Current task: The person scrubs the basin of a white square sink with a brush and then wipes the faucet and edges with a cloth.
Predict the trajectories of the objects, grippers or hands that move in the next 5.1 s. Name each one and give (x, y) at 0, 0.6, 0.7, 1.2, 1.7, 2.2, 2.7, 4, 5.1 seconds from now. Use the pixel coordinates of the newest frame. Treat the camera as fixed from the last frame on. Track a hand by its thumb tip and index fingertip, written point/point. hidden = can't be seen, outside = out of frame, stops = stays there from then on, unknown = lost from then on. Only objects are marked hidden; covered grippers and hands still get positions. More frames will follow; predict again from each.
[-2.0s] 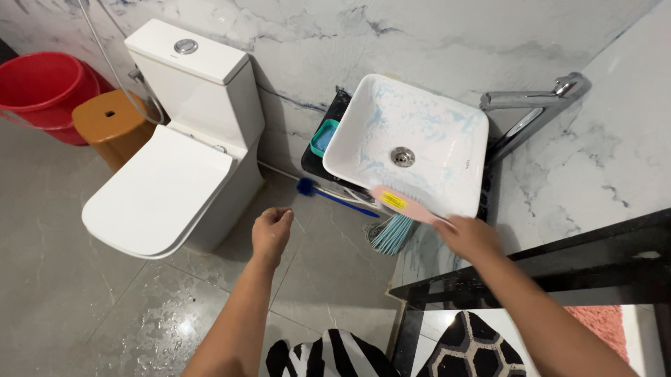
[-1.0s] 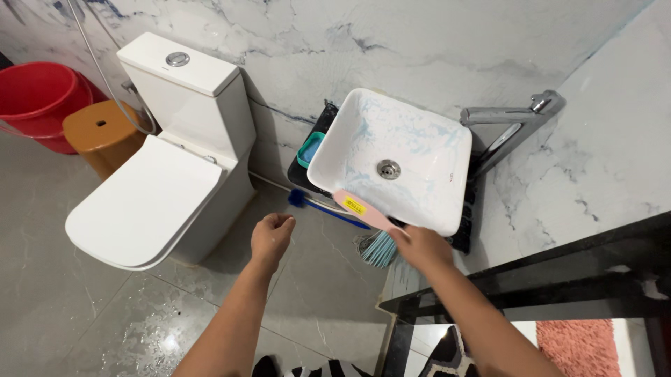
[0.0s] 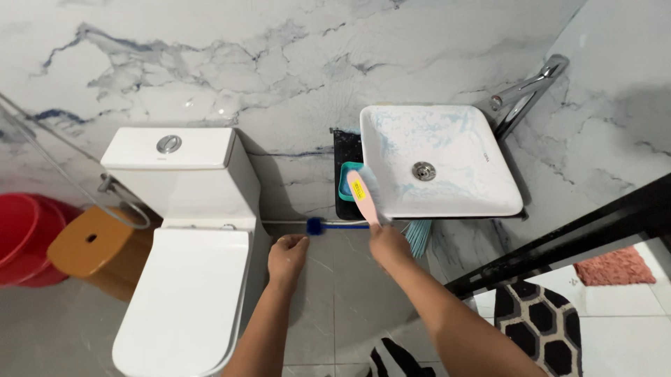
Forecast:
pink scrub brush with white bristles: (364, 201) (364, 184) (363, 167) (365, 180) (370, 157) (361, 134) (411, 174) (470, 141) (424, 176)
left hand: (305, 239)/(301, 239) (273, 238)/(272, 238) (275, 238)/(274, 237) (294, 227)/(293, 226) (310, 214)/(309, 214) (320, 208)/(318, 209) (368, 203)/(354, 193) (385, 202)/(360, 174) (377, 196)/(355, 177)
right hand: (375, 222)/(378, 238) (368, 196)/(368, 216) (366, 179)/(364, 196) (377, 196)/(378, 217) (376, 169)/(378, 189) (365, 146)/(366, 166) (427, 191)/(426, 196) (475, 162)/(478, 150) (441, 190)/(438, 180)

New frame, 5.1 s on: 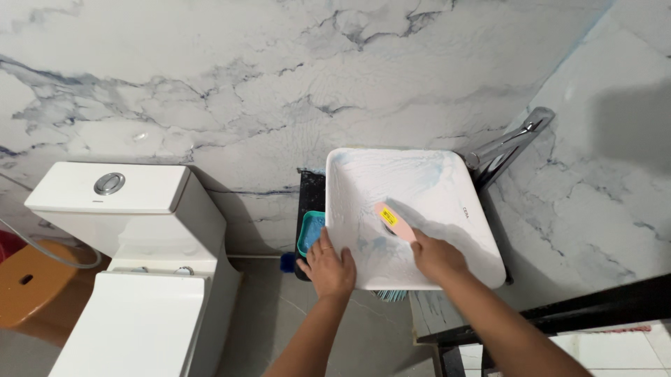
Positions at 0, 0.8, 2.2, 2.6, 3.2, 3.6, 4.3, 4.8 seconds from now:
pink scrub brush with white bristles: (399, 226) (349, 218) (326, 201) (323, 229) (303, 214) (302, 195) (296, 250) (322, 300)
teal soap dish with blue soap: (311, 231) (310, 230) (153, 196) (157, 191) (155, 184) stops
left hand: (344, 252)/(319, 230) (322, 256)/(288, 227) (178, 209)/(138, 207) (187, 213)/(140, 208) (221, 288)/(216, 287) (192, 307)/(190, 307) (223, 305)/(222, 302) (247, 316)/(244, 313)
right hand: (417, 245)/(416, 230) (352, 269)/(359, 249) (319, 219)/(320, 212) (319, 249)/(325, 241) (310, 231)/(317, 230) (308, 208)/(315, 215) (301, 274)/(310, 280) (347, 325)/(358, 321)

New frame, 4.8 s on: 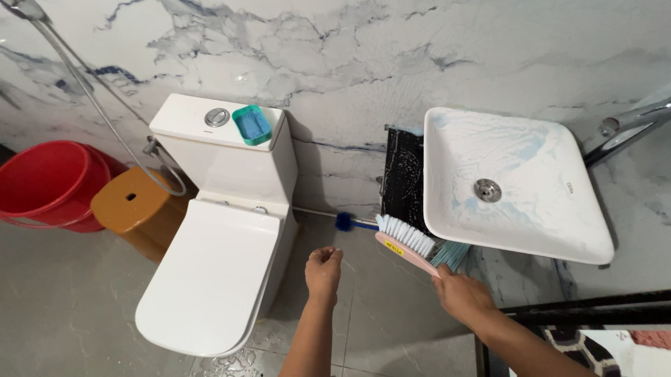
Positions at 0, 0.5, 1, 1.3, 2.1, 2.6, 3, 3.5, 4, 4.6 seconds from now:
pink scrub brush with white bristles: (407, 251) (412, 249) (531, 272) (459, 250) (598, 288) (609, 293) (580, 275) (540, 283) (454, 249) (525, 264)
left hand: (339, 252)/(333, 251) (368, 267)/(360, 265) (406, 268)/(397, 264) (431, 254)/(422, 253) (439, 257)/(428, 253) (450, 249)/(419, 229) (475, 262)/(450, 218) (474, 281)/(456, 231) (439, 277)/(409, 250) (430, 281)/(410, 264)
right hand: (433, 276)/(440, 276) (442, 269)/(448, 265) (569, 295)/(575, 292) (492, 267)/(498, 265) (628, 318)/(635, 329) (633, 334)/(635, 344) (596, 297)/(592, 284) (569, 317)/(569, 313) (476, 276)/(481, 276) (555, 286)/(562, 290)

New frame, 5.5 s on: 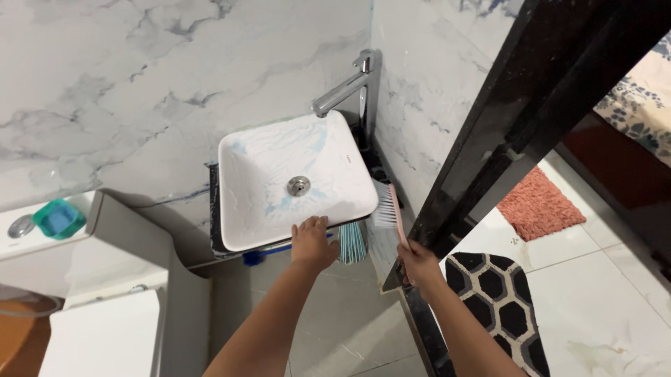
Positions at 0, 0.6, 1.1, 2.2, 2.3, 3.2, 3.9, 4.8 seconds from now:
pink scrub brush with white bristles: (396, 216) (378, 166) (378, 166) (367, 143) (369, 150) (382, 193) (386, 221) (323, 258)
left hand: (335, 245)/(324, 218) (322, 235)/(324, 217) (321, 233)/(326, 212) (322, 239)/(327, 214) (322, 238)/(327, 213) (323, 237)/(325, 213) (321, 238)/(325, 213) (254, 274)/(253, 239)
right hand: (397, 248)/(397, 244) (379, 189)/(378, 186) (381, 194)/(381, 185) (379, 169)/(374, 151) (381, 178)/(375, 161) (404, 233)/(395, 201) (389, 267)/(393, 235) (310, 282)/(319, 265)

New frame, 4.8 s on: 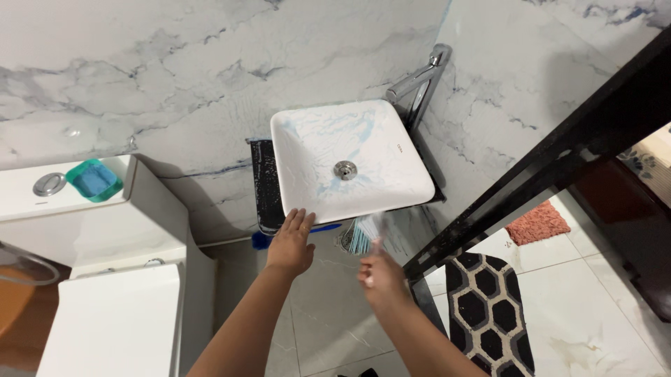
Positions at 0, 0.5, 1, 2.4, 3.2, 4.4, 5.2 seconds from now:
pink scrub brush with white bristles: (376, 239) (413, 222) (314, 242) (350, 242) (261, 215) (281, 226) (273, 204)
left hand: (310, 248)/(311, 214) (288, 264)/(284, 230) (282, 278)/(268, 253) (241, 285)/(227, 273) (271, 216)/(285, 220) (279, 234)/(282, 240) (271, 216)/(279, 218)
right hand: (365, 261)/(370, 245) (410, 224)/(415, 228) (322, 251)/(318, 249) (364, 251)/(355, 254) (272, 231)/(268, 247) (298, 205)/(290, 194) (297, 206)/(291, 194)

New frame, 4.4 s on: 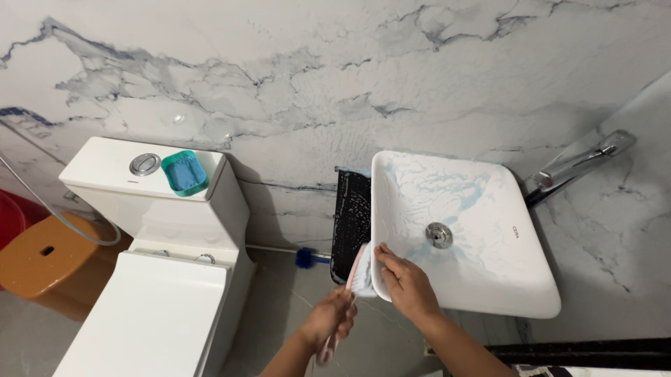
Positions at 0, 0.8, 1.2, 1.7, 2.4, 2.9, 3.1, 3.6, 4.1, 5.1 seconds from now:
pink scrub brush with white bristles: (353, 281) (351, 254) (358, 180) (355, 228) (352, 269) (358, 194) (362, 205) (358, 231) (359, 217) (356, 278)
left hand: (348, 290)/(350, 299) (346, 267)/(354, 272) (354, 191)/(360, 188) (352, 238)/(353, 244) (341, 276)/(348, 283) (355, 204)/(356, 212) (358, 211)/(358, 219) (352, 238)/(354, 246) (353, 226)/(355, 236) (349, 287)/(350, 302)

